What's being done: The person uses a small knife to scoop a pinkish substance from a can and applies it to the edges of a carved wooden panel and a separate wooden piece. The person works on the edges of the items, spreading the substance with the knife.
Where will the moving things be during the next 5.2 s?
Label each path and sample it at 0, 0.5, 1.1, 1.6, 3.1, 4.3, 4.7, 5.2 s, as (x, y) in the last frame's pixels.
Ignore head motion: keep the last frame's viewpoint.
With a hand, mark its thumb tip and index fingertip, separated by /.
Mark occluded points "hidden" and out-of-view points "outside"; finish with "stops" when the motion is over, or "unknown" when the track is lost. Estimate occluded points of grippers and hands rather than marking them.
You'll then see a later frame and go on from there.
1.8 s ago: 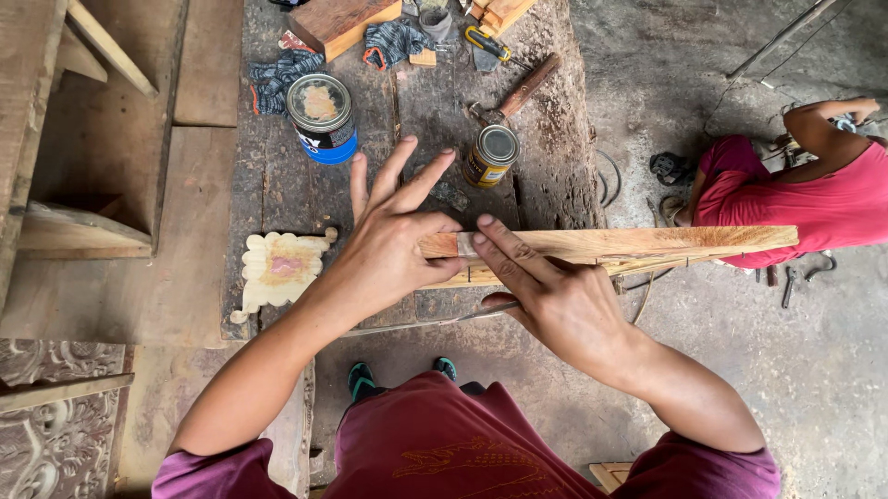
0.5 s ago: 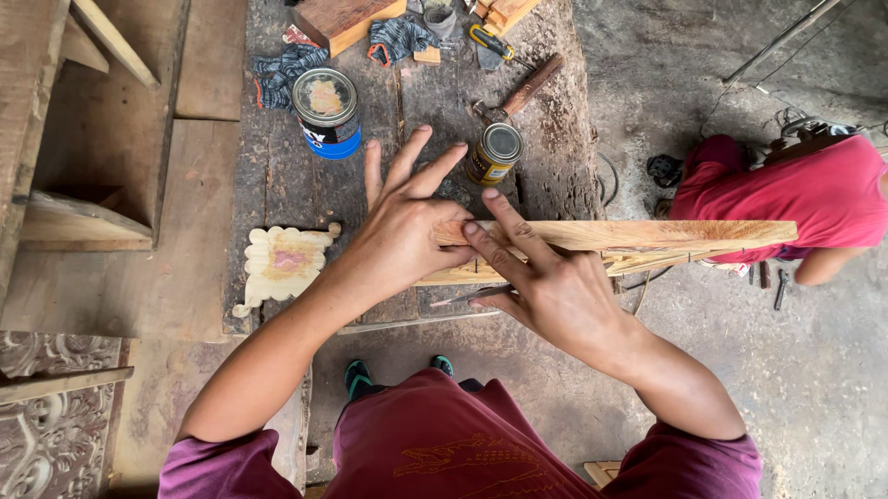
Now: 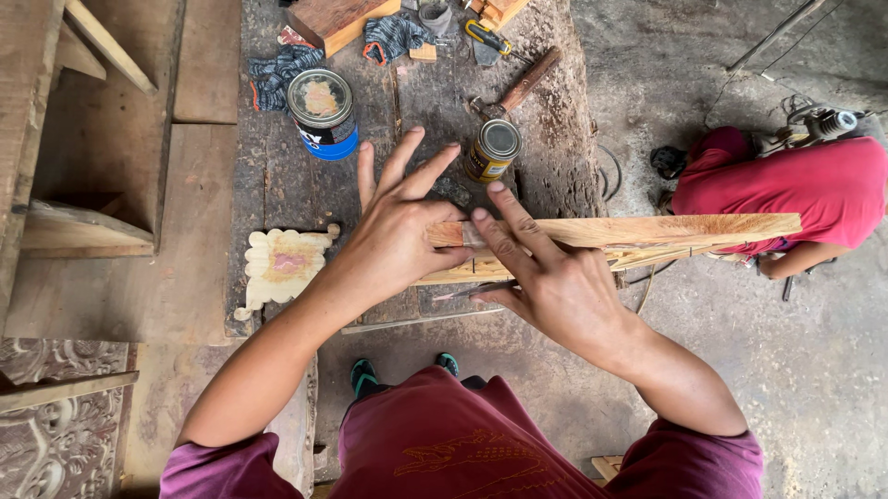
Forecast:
carved wooden panel: (608, 244) (608, 241) (605, 240) (609, 240) (599, 238) (606, 234) (600, 233) (591, 234)
small knife: (483, 288) (498, 293) (510, 255) (521, 264) hidden hidden (535, 294) (513, 281)
left hand: (466, 262)/(449, 231) (467, 268)/(461, 218) (467, 255)/(454, 229) (461, 263)/(454, 225) (460, 257)/(458, 219) (468, 232)/(452, 206) (467, 240)/(450, 212) (467, 243)/(454, 208)
right hand: (481, 302)/(475, 217) (497, 269)/(507, 217) (509, 255)/(511, 197) (507, 256)/(520, 192) (521, 271)/(569, 212) (609, 304)/(642, 269) (530, 281)/(530, 199) (526, 275)/(502, 187)

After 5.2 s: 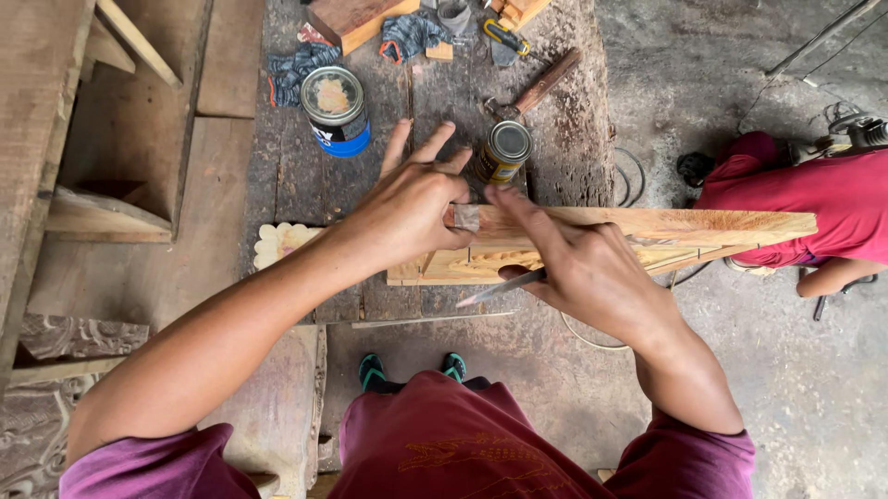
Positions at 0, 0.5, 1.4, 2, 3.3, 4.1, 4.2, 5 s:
carved wooden panel: (590, 241) (592, 239) (579, 236) (582, 238) (579, 225) (549, 312) (553, 326) (543, 231)
small knife: (505, 286) (492, 291) (470, 295) (508, 281) (747, 334) hidden hidden (719, 238)
left hand: (465, 243)/(454, 207) (463, 241)/(454, 208) (453, 239)/(443, 207) (462, 239)/(457, 192) (373, 185)/(394, 145) (377, 280)/(387, 302) (386, 293)/(384, 310) (384, 246)/(386, 239)
right hand: (521, 279)/(497, 189) (509, 286)/(483, 197) (487, 293)/(472, 180) (496, 278)/(540, 165) (760, 302)/(761, 288) (764, 283)/(734, 293) (759, 292)/(732, 301) (682, 250)/(685, 221)

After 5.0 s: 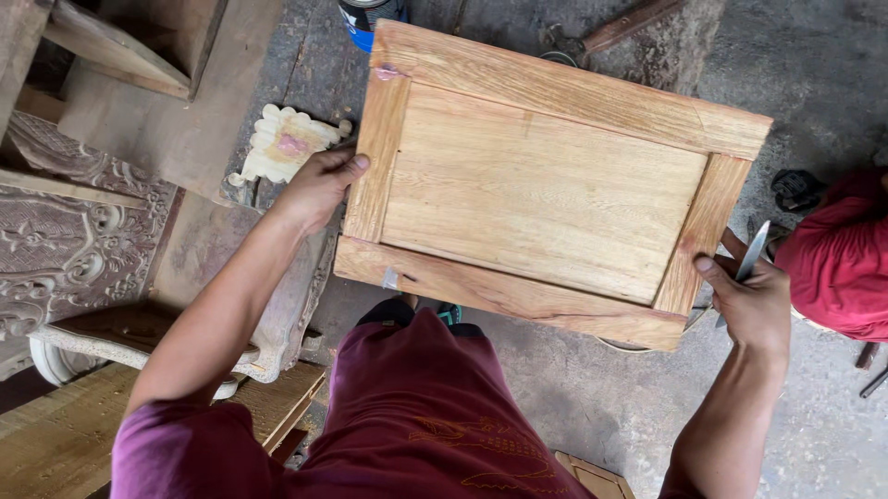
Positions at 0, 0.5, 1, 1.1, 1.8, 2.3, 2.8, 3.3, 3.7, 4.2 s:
carved wooden panel: (544, 191) (546, 144) (539, 155) (540, 154) (538, 165) (505, 147) (487, 135) (484, 128) stops
small knife: (749, 259) (725, 219) (702, 226) (704, 230) (581, 269) (427, 170) (404, 86) (393, 80) (386, 77) (385, 72)
left hand: (366, 158)/(375, 153) (381, 129)/(390, 120) (385, 132)/(393, 129) (386, 133)/(392, 127) (368, 141)/(357, 118) (381, 136)/(376, 103) (378, 137)/(386, 105) (375, 132)/(384, 102) stops
right hand: (699, 260)/(718, 229) (675, 219)/(702, 196) (660, 219)/(687, 201) (670, 219)/(703, 207) (580, 279)/(580, 273) (432, 181)/(436, 171) (404, 104)/(410, 90) (391, 100)/(399, 88) (380, 96)/(391, 81) (382, 88)/(391, 80)

